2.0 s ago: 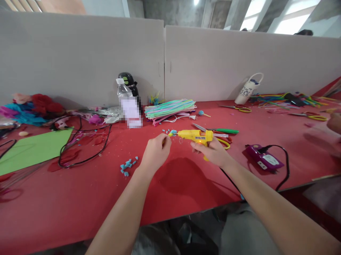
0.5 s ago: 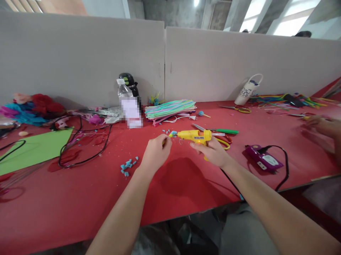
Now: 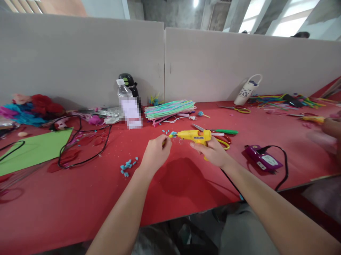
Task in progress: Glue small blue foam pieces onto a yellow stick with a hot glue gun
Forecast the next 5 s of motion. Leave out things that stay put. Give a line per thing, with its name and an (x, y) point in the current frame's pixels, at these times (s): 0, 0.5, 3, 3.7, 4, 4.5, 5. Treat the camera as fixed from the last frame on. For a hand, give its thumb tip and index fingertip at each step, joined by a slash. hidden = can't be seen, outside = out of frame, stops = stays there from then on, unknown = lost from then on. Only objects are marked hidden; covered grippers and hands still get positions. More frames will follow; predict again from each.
yellow stick with blue foam head: (171, 135) (171, 136) (169, 130) (178, 134) (177, 134) (178, 135) (180, 135)
left hand: (169, 141)/(170, 146) (169, 141)/(169, 147) (169, 136)/(173, 140) (179, 140)/(178, 148) (178, 139)/(178, 147) (180, 139)/(178, 149) (181, 139)/(178, 150)

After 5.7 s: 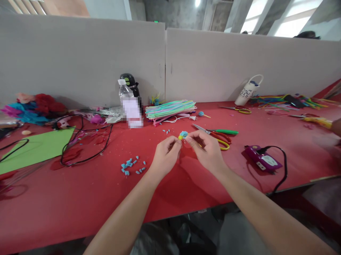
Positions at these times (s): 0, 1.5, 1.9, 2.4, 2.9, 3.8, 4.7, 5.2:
yellow stick with blue foam head: (181, 137) (184, 141) (184, 141) (178, 137) (171, 134) stops
left hand: (181, 141)/(180, 150) (181, 147)/(180, 154) (181, 147)/(181, 154) (177, 142)/(177, 150) (170, 137)/(170, 147) (168, 140)/(166, 148) stops
right hand: (188, 138)/(188, 141) (188, 142)/(187, 136) (188, 142)/(188, 137) (193, 139)/(191, 137) (201, 156)/(210, 157) (190, 144)/(193, 149) (189, 144)/(189, 146) (190, 143)/(193, 148)

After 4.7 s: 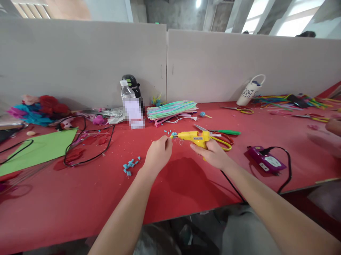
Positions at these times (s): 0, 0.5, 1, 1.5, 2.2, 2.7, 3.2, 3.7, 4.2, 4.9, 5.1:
yellow stick with blue foam head: (172, 136) (172, 137) (173, 137) (152, 127) (156, 130) (156, 130) (158, 129) (161, 128) (164, 129) stops
left hand: (170, 140)/(167, 148) (171, 141)/(167, 149) (171, 139)/(167, 148) (151, 130)/(155, 135) (154, 133)/(157, 138) (155, 132)/(158, 139) (157, 132)/(160, 137) (159, 132)/(160, 140) (163, 132)/(162, 142) (163, 134)/(163, 141) (163, 135)/(162, 143)
right hand: (191, 145)/(191, 146) (191, 144)/(195, 148) (193, 143)/(193, 143) (198, 151)/(205, 149) (171, 133)/(168, 133) (169, 134)/(168, 135) (161, 136)/(162, 137) (161, 133)/(163, 138) (165, 134)/(166, 140) (171, 132)/(172, 134) (172, 131)/(172, 133)

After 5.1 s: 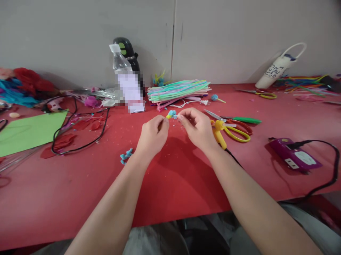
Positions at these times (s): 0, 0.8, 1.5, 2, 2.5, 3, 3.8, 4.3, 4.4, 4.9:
yellow hot glue gun: (217, 127) (217, 127) (217, 127) (217, 127) (217, 127) (217, 127) (212, 127) (203, 128) (204, 128) (201, 130)
yellow stick with blue foam head: (169, 116) (171, 119) (170, 119) (171, 121) (171, 122) (163, 116) (164, 119) (168, 123) (170, 124) (171, 126)
left hand: (167, 121)/(166, 130) (169, 124)/(167, 132) (167, 124)/(165, 132) (169, 125)/(164, 134) (170, 125)/(165, 134) (162, 119)/(164, 126) (161, 123)/(161, 129) (165, 127)/(163, 133) (167, 128)/(165, 135) (168, 128)/(165, 136)
right hand: (179, 116)/(179, 119) (178, 117)/(178, 120) (179, 118)/(179, 114) (175, 119)/(176, 118) (176, 119)/(177, 119) (179, 117)/(179, 120) (212, 141)/(214, 135) (193, 136)/(193, 136) (194, 136)/(194, 136) (192, 137)/(191, 137)

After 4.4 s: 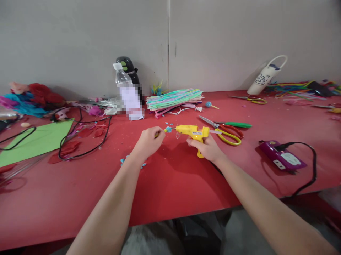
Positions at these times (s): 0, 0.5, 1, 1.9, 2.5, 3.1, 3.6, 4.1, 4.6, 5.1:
yellow hot glue gun: (196, 133) (193, 135) (193, 135) (193, 135) (200, 131) (206, 132) stops
yellow stick with blue foam head: (166, 130) (167, 132) (167, 131) (166, 131) (162, 126) (153, 126) (146, 124) (146, 123) (146, 123) (160, 125)
small blue foam piece: hidden hidden hidden hidden hidden hidden hidden hidden (135, 153) (165, 135)
left hand: (163, 134)/(161, 140) (164, 134)/(161, 141) (165, 134)/(161, 141) (164, 135)/(161, 142) (159, 129)/(160, 135) (150, 127)/(151, 134) (145, 127)/(146, 132) (145, 125)/(146, 131) (144, 125)/(146, 131) (158, 127)/(160, 133)
right hand: (188, 140)/(188, 141) (186, 142)/(185, 142) (186, 142)/(183, 139) (186, 142)/(183, 139) (193, 136)/(194, 135) (186, 167)/(186, 168) (131, 161)/(129, 159) (133, 155)/(131, 157) (138, 153)/(132, 154) (165, 137)/(164, 136)

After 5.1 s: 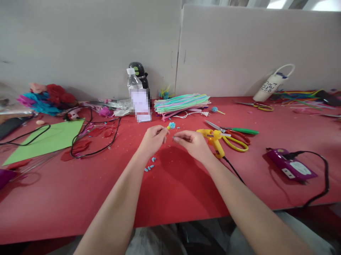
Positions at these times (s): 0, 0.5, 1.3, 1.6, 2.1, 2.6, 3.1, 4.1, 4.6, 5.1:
yellow stick with blue foam head: (169, 127) (177, 131) (176, 129) (176, 130) (177, 131) (177, 132) stops
small blue foam piece: (174, 137) (179, 134) (182, 131) (182, 131) (181, 131) hidden hidden hidden hidden hidden
left hand: (167, 130)/(169, 136) (178, 132)/(175, 140) (177, 130)/(176, 138) (178, 131)/(175, 140) (178, 134)/(175, 141) (178, 135)/(176, 141) (177, 135)/(174, 142) (177, 136)/(173, 143) stops
right hand: (174, 139)/(173, 138) (179, 137)/(178, 140) (184, 131)/(185, 134) (185, 132)/(183, 133) (184, 133)/(183, 134) (184, 132)/(185, 135) (182, 134)/(183, 131) stops

